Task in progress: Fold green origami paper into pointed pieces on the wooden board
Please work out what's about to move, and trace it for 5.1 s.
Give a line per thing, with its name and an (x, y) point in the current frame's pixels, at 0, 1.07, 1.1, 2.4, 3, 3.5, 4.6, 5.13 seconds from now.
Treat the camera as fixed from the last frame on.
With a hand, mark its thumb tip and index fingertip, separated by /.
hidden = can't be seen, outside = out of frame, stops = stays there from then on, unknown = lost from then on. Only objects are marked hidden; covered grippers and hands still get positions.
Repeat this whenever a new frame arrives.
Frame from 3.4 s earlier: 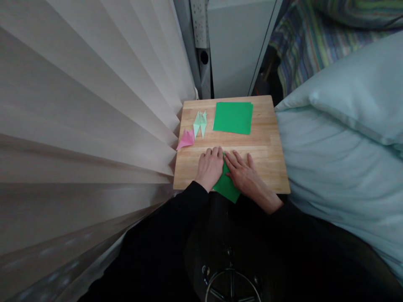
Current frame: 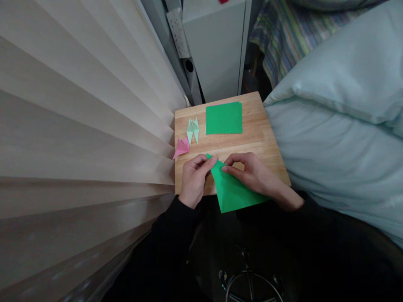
creased green origami paper: (232, 188) (230, 198) (231, 198) (229, 192) (229, 195) (228, 195) (231, 190) (233, 195)
left hand: (220, 158)/(214, 167) (224, 164)/(216, 163) (225, 165)/(217, 163) (226, 164)/(222, 170) (225, 163)/(221, 172) (225, 161)/(219, 173) (225, 165)/(221, 171) (225, 166)/(220, 172)
right hand: (223, 168)/(225, 173) (229, 156)/(226, 168) (228, 159)/(225, 167) (218, 172)/(228, 180) (218, 173)/(231, 181) (216, 177)/(229, 183) (218, 172)/(225, 177) (219, 170)/(227, 180)

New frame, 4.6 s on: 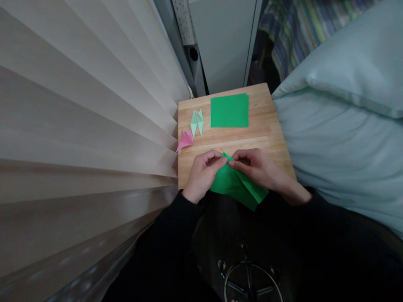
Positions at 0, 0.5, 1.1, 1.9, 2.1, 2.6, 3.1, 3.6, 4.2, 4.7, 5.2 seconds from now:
creased green origami paper: (237, 183) (239, 188) (236, 187) (240, 189) (238, 188) (239, 186) (244, 177) (244, 183) (243, 185) stops
left hand: (231, 158)/(226, 164) (232, 158)/(226, 164) (232, 158)/(223, 165) (214, 146)/(213, 156) (232, 159)/(225, 163) (236, 167)/(232, 156) (231, 158)/(225, 155) (229, 156)/(220, 163) (230, 156)/(221, 161) (228, 154)/(217, 160) (218, 148)/(216, 152)
right hand: (224, 164)/(231, 170) (226, 162)/(233, 173) (224, 164)/(232, 174) (227, 165)/(234, 178) (226, 163)/(235, 175) (232, 159)/(236, 166) (232, 162)/(231, 165) (231, 160)/(232, 167) stops

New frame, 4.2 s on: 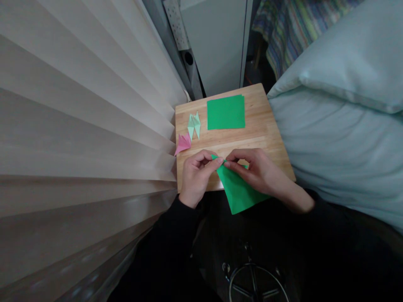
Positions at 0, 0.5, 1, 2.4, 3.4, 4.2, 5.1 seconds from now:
creased green origami paper: (239, 188) (241, 190) (242, 189) (235, 175) (231, 168) (236, 185) (235, 194)
left hand: (225, 159)/(217, 165) (223, 158)/(213, 163) (213, 152)/(212, 156) (227, 159)/(222, 162) (228, 161)/(226, 163) (229, 163)/(220, 156) (227, 161)/(218, 171)
right hand: (224, 163)/(226, 171) (224, 165)/(227, 174) (226, 165)/(227, 173) (226, 165)/(228, 167) (229, 168)/(226, 166) (225, 165)/(228, 169) (220, 171)/(233, 178)

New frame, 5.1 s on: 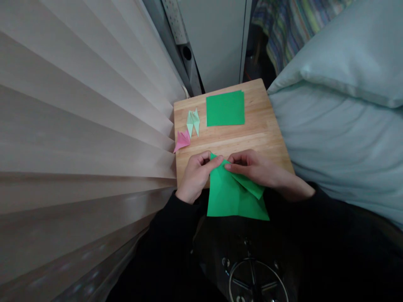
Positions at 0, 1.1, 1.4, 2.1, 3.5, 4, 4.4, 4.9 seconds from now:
creased green origami paper: (236, 190) (227, 186) (227, 184) (231, 187) (232, 185) (231, 184) (227, 179) (229, 166)
left hand: (227, 158)/(218, 167) (230, 161)/(224, 165) (228, 160)/(224, 164) (224, 157)/(217, 164) (227, 164)/(221, 168) (230, 166)/(226, 167) (222, 160)/(219, 163) (230, 162)/(226, 155)
right hand: (219, 168)/(233, 174) (222, 168)/(239, 176) (222, 167)/(240, 174) (223, 169)/(232, 173) (229, 167)/(231, 172) (229, 165)/(232, 172) (225, 173)/(222, 162) (236, 151)/(236, 154)

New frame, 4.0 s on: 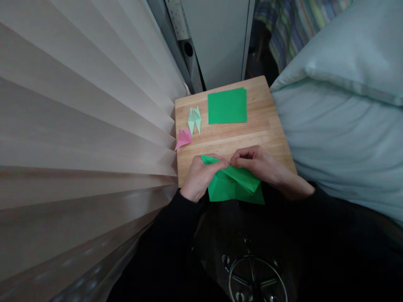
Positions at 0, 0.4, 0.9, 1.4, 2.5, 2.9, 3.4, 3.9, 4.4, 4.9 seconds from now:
creased green origami paper: (233, 181) (229, 177) (232, 164) (242, 170) (242, 171) (247, 176) (245, 176) (247, 174) (246, 161) (209, 127)
left hand: (232, 163)/(228, 165) (224, 158)/(222, 160) (233, 160)/(228, 153) (233, 164)/(239, 148) (236, 154)/(239, 166) (242, 159)/(244, 170) (241, 162)/(240, 170) (241, 157)/(244, 169) (239, 162)/(231, 168) (213, 145)/(209, 146)
right hand: (231, 163)/(234, 169) (228, 171)/(224, 159) (238, 149)/(238, 152) (243, 141)/(249, 133) (238, 143)/(251, 155) (242, 135)/(256, 151) (239, 149)/(242, 148) (240, 144)/(245, 142) (246, 137)/(245, 137) (224, 158)/(247, 132)

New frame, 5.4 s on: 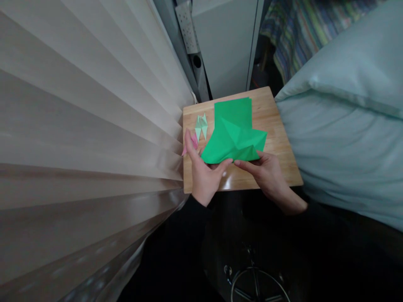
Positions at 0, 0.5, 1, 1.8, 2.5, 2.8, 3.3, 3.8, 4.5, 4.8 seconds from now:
creased green origami paper: (233, 143) (237, 145) (242, 140) (234, 139) (249, 139) (249, 139) (252, 138) (254, 138) (260, 143) (263, 142)
right hand: (232, 162)/(237, 158) (237, 157)/(240, 155) (239, 156)/(246, 159) (254, 147)/(261, 147) (238, 157)/(242, 155) (238, 157)/(243, 156) (240, 154)/(246, 154) (242, 153)/(249, 152) (237, 157)/(241, 156) (237, 157)/(242, 156)

